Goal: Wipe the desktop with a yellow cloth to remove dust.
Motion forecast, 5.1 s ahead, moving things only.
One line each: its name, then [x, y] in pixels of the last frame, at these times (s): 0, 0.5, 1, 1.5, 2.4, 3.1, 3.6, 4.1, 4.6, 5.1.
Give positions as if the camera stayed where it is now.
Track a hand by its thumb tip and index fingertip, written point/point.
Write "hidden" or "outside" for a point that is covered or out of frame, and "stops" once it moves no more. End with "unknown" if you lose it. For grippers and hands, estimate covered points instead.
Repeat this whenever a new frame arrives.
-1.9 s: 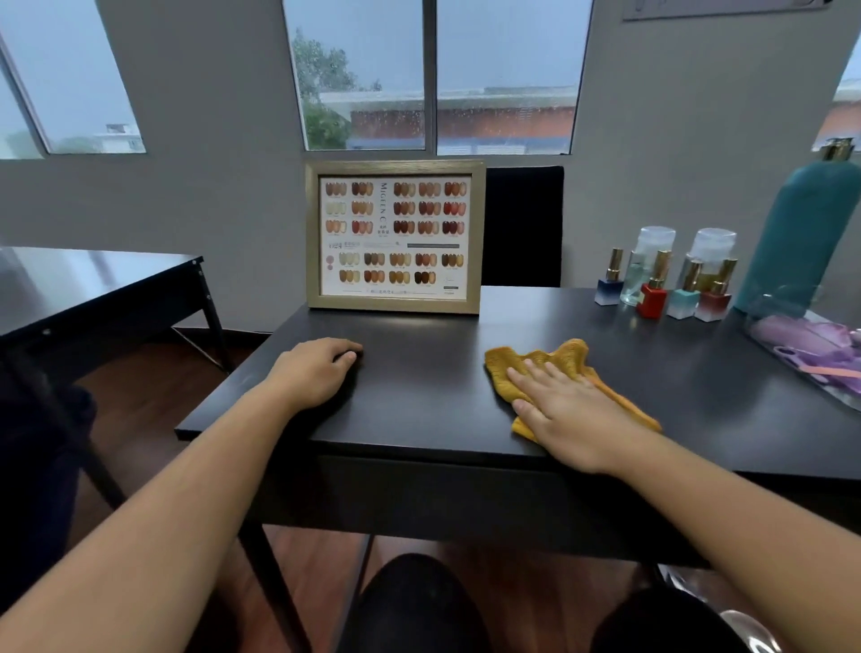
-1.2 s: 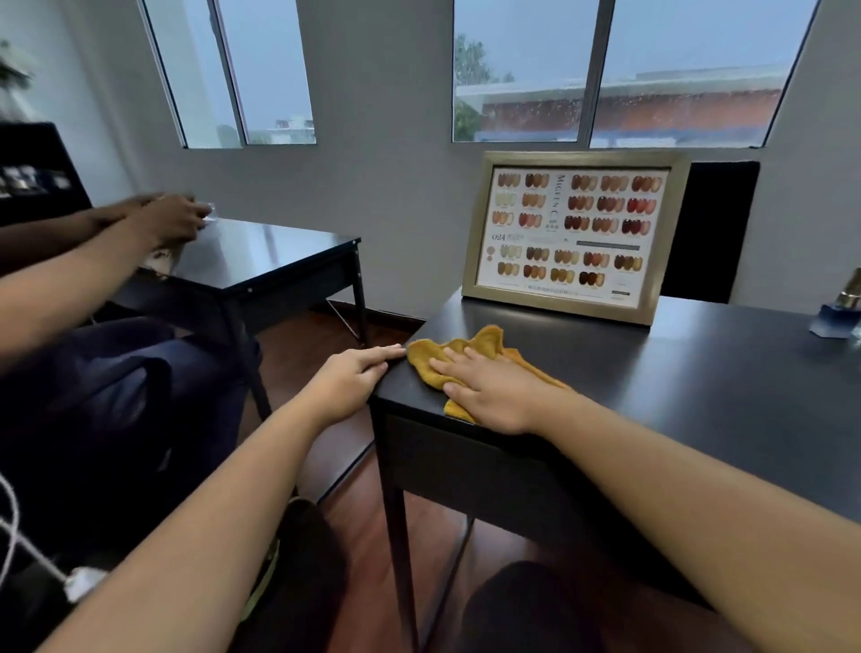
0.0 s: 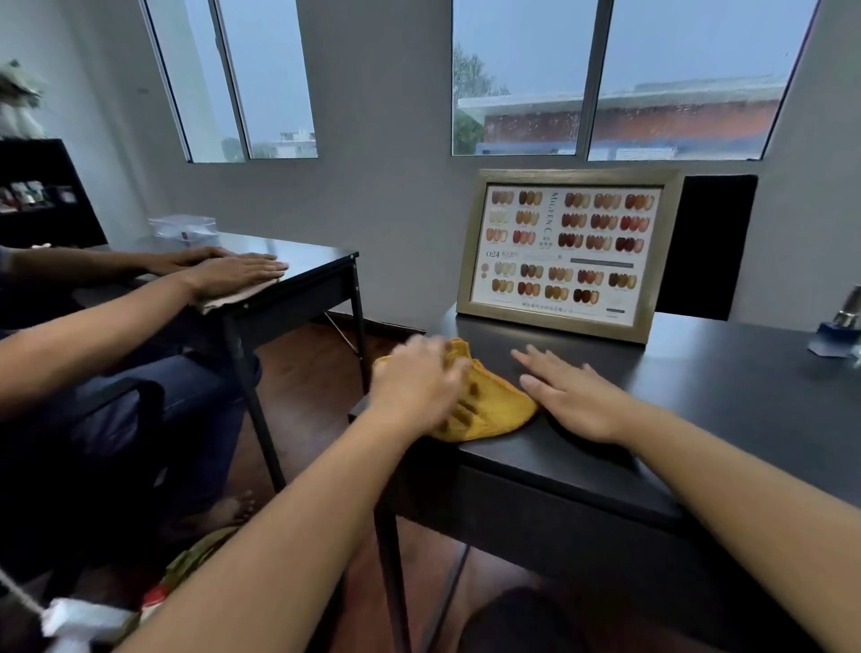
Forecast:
yellow cloth: [471, 401] [417, 389] [508, 400] [449, 346] [469, 336] [532, 350] [574, 363] [748, 407] [641, 389] [680, 428]
left hand: [465, 354]/[446, 343] [439, 381]/[422, 353] [538, 400]/[518, 364] [471, 341]/[449, 321] [493, 332]/[469, 317] [563, 353]/[541, 328] [596, 366]/[572, 332] [766, 414]/[760, 381] [542, 380]/[522, 349] [540, 380]/[520, 349]
right hand: [523, 375]/[512, 348] [555, 398]/[546, 367] [595, 399]/[581, 368] [636, 426]/[635, 380] [640, 426]/[635, 378] [673, 423]/[700, 380] [764, 428]/[792, 391] [782, 388]/[780, 363] [587, 388]/[577, 359] [599, 436]/[592, 388]

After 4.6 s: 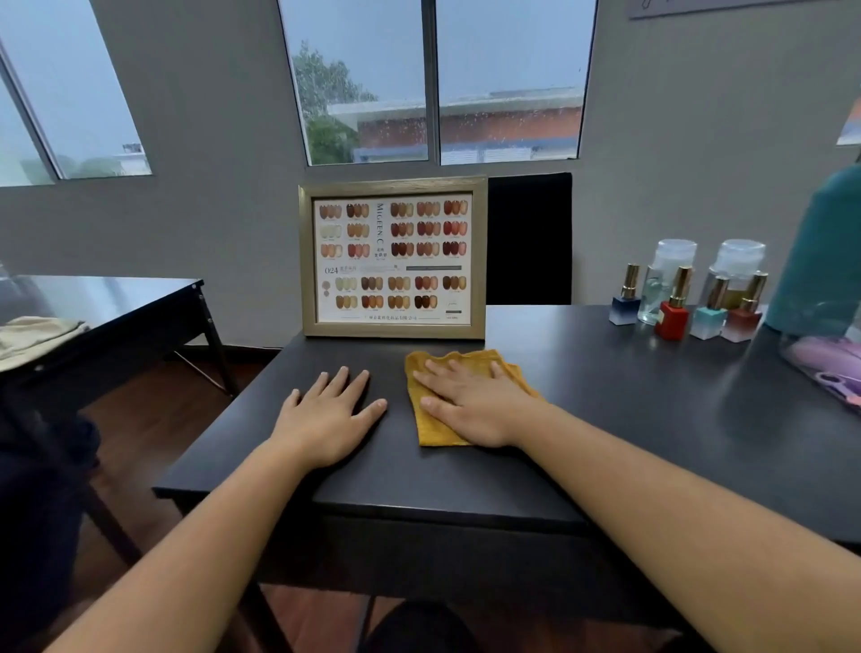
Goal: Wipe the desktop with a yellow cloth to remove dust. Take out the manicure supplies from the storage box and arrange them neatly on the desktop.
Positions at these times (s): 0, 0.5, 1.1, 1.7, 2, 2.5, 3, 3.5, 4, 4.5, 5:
yellow cloth: [457, 393] [486, 427] [548, 450] [404, 349] [269, 415] [285, 438] [293, 428] [293, 428] hidden hidden hidden
large teal bottle: [823, 253] [823, 253] [823, 253] [823, 253] [823, 253] [823, 253] [823, 253] [823, 253] [823, 253] [854, 239] [858, 230]
clear pump bottle with gold label: [735, 273] [735, 273] [735, 273] [735, 273] [735, 273] [735, 273] [735, 273] [735, 273] [735, 273] [765, 264] [802, 266]
left hand: [383, 397]/[367, 366] [381, 397]/[365, 366] [503, 403]/[462, 394] [363, 303]/[360, 295] [260, 357]/[250, 359] [290, 399]/[284, 371] [304, 376]/[295, 345] [666, 268]/[649, 238] [756, 249]/[738, 215] [767, 253]/[759, 231] [799, 249]/[782, 229]
right hand: [420, 399]/[415, 368] [429, 446]/[427, 396] [534, 409]/[544, 372] [433, 311]/[432, 299] [324, 370]/[329, 361] [318, 399]/[322, 359] [337, 399]/[348, 362] [733, 249]/[724, 247] [860, 210]/outside [814, 229]/outside [821, 224]/outside

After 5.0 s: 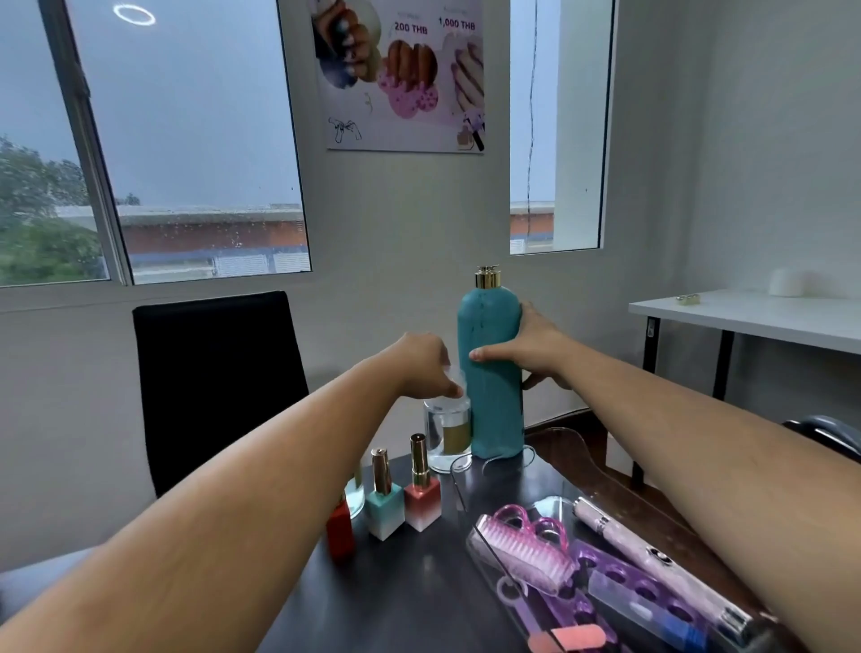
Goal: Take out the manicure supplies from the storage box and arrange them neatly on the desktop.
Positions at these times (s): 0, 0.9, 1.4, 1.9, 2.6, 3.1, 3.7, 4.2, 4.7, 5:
large teal bottle: [491, 370] [481, 354] stops
clear pump bottle with gold label: [448, 428] [394, 469] stops
clear pump bottle: [355, 491] [355, 491] [330, 455] [392, 441] [333, 478] stops
dark blue nail polish bottle: [279, 514] [279, 514] [279, 514] [279, 514] [279, 514] [279, 514] [279, 514] [280, 513] [370, 500] [405, 489]
red nail polish bottle: [340, 532] [340, 532] [340, 532] [340, 532] [340, 532] [335, 522] [401, 494] [402, 494] [430, 484] [440, 478]
turquoise nail polish bottle: [385, 508] [385, 508] [385, 508] [385, 508] [385, 508] [383, 508] [456, 483] [466, 482] stops
rose-brown nail polish bottle: [422, 498] [422, 498] [420, 498] [490, 467] [502, 462] [498, 468] stops
left hand: [462, 384]/[448, 359] [346, 398]/[338, 365] [349, 430]/[344, 388] [409, 409]/[396, 377] [364, 430]/[357, 402] [330, 468]/[339, 451] [410, 442]/[396, 416] [287, 484]/[282, 456] [374, 461]/[365, 453] [413, 450]/[404, 443]
right hand: [472, 355]/[502, 316] [446, 352]/[458, 322] [421, 452]/[409, 444] [488, 427]/[480, 421] [492, 405]/[493, 390] [384, 460]/[372, 452] [450, 431]/[440, 425] [385, 446]/[374, 434] [419, 434]/[409, 429] [432, 427]/[423, 423]

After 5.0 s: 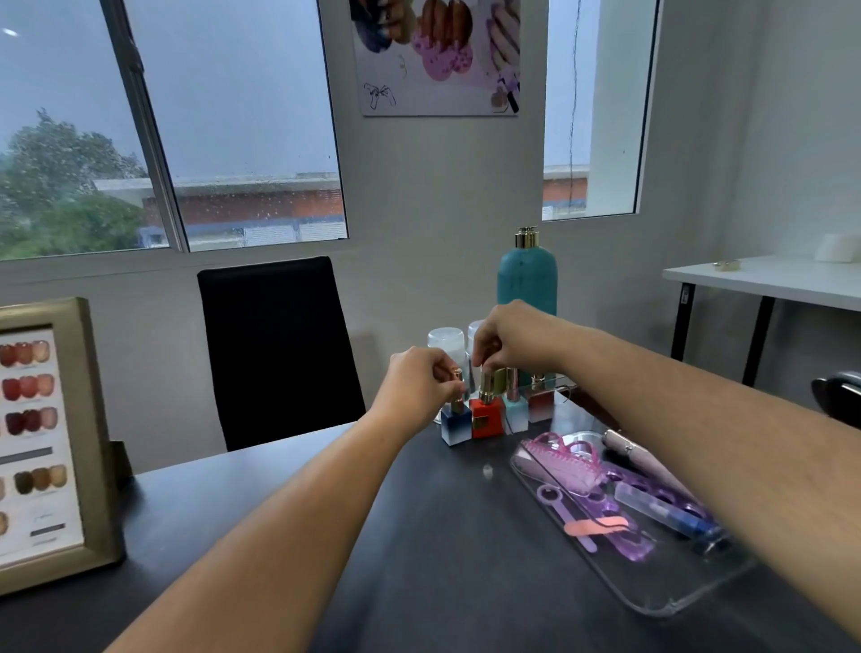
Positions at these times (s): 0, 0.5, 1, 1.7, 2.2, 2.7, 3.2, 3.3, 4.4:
dark blue nail polish bottle: [456, 420] [465, 417] [467, 421] [467, 421] [467, 421] [467, 421] [467, 417] [467, 416] [483, 407]
red nail polish bottle: [486, 413] [493, 412] [493, 412] [493, 412] [493, 412] [493, 412] [495, 411] [496, 410] [510, 401]
turquoise nail polish bottle: [515, 409] [515, 409] [525, 408] [536, 402] [535, 398] stops
rose-brown nail polish bottle: [540, 401] [540, 401] [545, 399] [563, 393] stops
left hand: [464, 388]/[456, 381] [481, 380]/[474, 361] [524, 357]/[512, 340] [545, 365]/[537, 357] [534, 361]/[535, 352] [533, 345]/[527, 329] [467, 381]/[469, 368] [468, 380]/[469, 371] [478, 368]/[477, 357]
right hand: [480, 368]/[472, 365] [531, 342]/[517, 336] [539, 358]/[528, 356] [558, 350]/[546, 348] [552, 354]/[541, 349] [552, 340]/[545, 329] [486, 366]/[476, 360] [489, 365]/[479, 361] [501, 358]/[489, 347]

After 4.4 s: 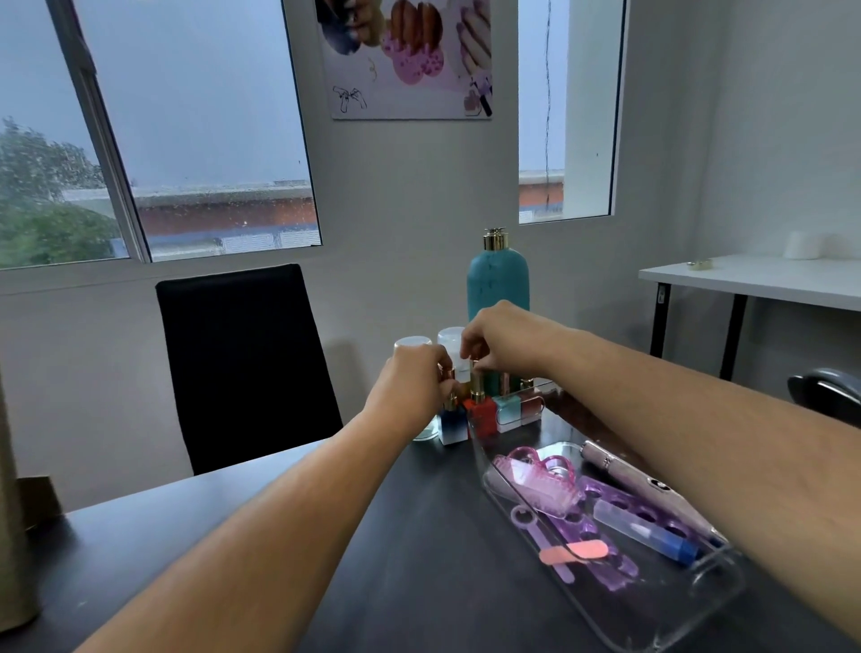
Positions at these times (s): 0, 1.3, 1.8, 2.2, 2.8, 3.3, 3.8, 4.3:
dark blue nail polish bottle: [453, 421] [450, 382] stops
pink nail brush: [535, 482] [535, 482] [535, 482] [541, 487] [540, 452] [525, 453] [522, 450] [530, 452]
left hand: [448, 378]/[447, 367] [502, 365]/[508, 354] [510, 341]/[513, 332] [516, 471]/[515, 449] [529, 455]/[530, 413] [517, 437]/[511, 422] [509, 435]/[504, 419] [516, 454]/[500, 428]
right hand: [471, 367]/[458, 356] [529, 356]/[523, 353] [559, 341]/[563, 330] [538, 489]/[572, 473] [542, 430]/[541, 427] [536, 445]/[528, 424] [543, 437]/[541, 417] [613, 479]/[620, 461]

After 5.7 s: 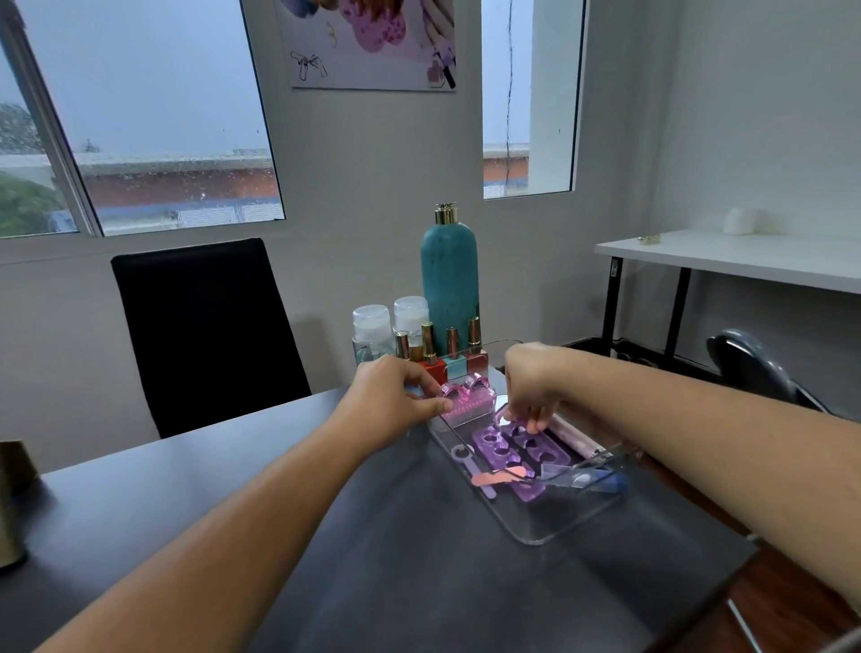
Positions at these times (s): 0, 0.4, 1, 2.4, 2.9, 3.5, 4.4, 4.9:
small salmon-pink nail file: [498, 475] [498, 475] [498, 475] [498, 475] [500, 459] [493, 448] [494, 460] [491, 454]
right hand: [507, 416]/[520, 414] [505, 405]/[514, 395] [494, 443]/[491, 439] [560, 437]/[564, 418] [500, 440]/[494, 429] [485, 447]/[476, 429] [474, 458]/[455, 446] [486, 463]/[477, 445]

